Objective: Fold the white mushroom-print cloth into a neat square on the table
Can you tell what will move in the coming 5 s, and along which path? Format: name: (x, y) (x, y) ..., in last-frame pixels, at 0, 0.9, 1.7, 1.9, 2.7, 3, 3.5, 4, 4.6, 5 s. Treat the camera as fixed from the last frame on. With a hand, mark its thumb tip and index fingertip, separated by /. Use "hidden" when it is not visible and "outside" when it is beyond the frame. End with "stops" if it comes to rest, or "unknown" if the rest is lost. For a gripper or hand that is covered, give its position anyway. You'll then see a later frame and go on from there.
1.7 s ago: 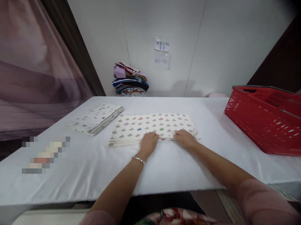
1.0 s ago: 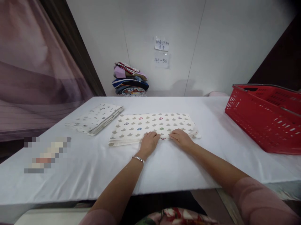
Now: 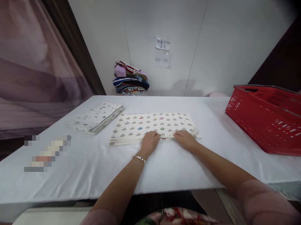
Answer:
right hand: (177, 138)/(173, 137) (181, 135)/(178, 134) (183, 135)/(180, 136) (183, 136)/(180, 137) (184, 135)/(180, 136) (184, 136)/(181, 136) (184, 135)/(179, 135) (184, 135)/(180, 135) (191, 137)/(185, 134) (184, 138)/(180, 131)

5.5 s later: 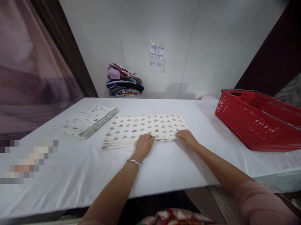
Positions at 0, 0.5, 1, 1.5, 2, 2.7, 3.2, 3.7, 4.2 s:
left hand: (153, 140)/(155, 139) (153, 140)/(155, 138) (153, 141)/(154, 138) (152, 140)/(154, 137) (152, 139)/(157, 137) (156, 137)/(159, 136) (156, 138)/(158, 136) (159, 138)/(162, 139) (159, 139)/(162, 137)

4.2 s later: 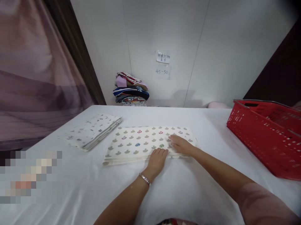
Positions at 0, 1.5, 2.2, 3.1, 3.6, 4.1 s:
white mushroom-print cloth: (150, 142) (150, 142) (150, 142) (150, 142) (147, 146) (148, 149)
right hand: (172, 143)/(168, 138) (149, 139)/(148, 133) (171, 140)/(170, 133) (184, 129)/(184, 126) (195, 143)/(199, 148) (194, 143)/(197, 148)

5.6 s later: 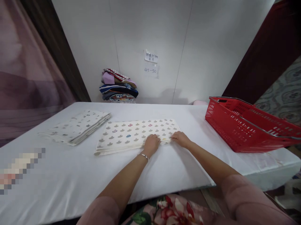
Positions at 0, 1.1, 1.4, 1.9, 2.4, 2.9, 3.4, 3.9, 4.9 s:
left hand: (160, 141)/(159, 144) (154, 145)/(154, 145) (133, 149)/(135, 148) (92, 154)/(94, 154) (98, 155)/(99, 155) (95, 157)/(97, 156) (96, 154)/(97, 156) (96, 156)/(96, 158) (109, 148)/(110, 144)
right hand: (172, 139)/(170, 140) (172, 144)/(168, 143) (172, 144)/(169, 143) (146, 147)/(143, 147) (106, 154)/(102, 153) (103, 155)/(99, 154) (102, 156)/(99, 155) (117, 154)/(115, 149) (141, 139)/(140, 134)

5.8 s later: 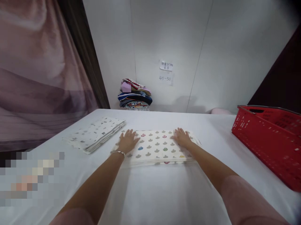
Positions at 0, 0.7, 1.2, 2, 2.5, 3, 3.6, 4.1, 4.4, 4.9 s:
left hand: (138, 139)/(135, 133) (135, 139)/(130, 133) (141, 138)/(137, 133) (141, 138)/(137, 132) (149, 156)/(148, 147) (154, 159)/(155, 154) (166, 159)/(166, 158) (166, 158)/(166, 161) (165, 160)/(166, 161) (167, 161)/(167, 162)
right hand: (174, 136)/(175, 131) (155, 139)/(156, 132) unknown

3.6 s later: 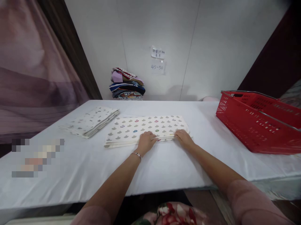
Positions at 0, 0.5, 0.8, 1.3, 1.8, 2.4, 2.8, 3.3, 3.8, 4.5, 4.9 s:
right hand: (176, 135)/(174, 137) (176, 136)/(174, 138) (177, 139)/(173, 138) (177, 138)/(173, 137) (171, 138)/(168, 138) (182, 138)/(178, 135) (185, 136)/(181, 134) (186, 136)/(181, 134) (186, 135)/(180, 133) (183, 138)/(177, 132) (168, 142)/(163, 137)

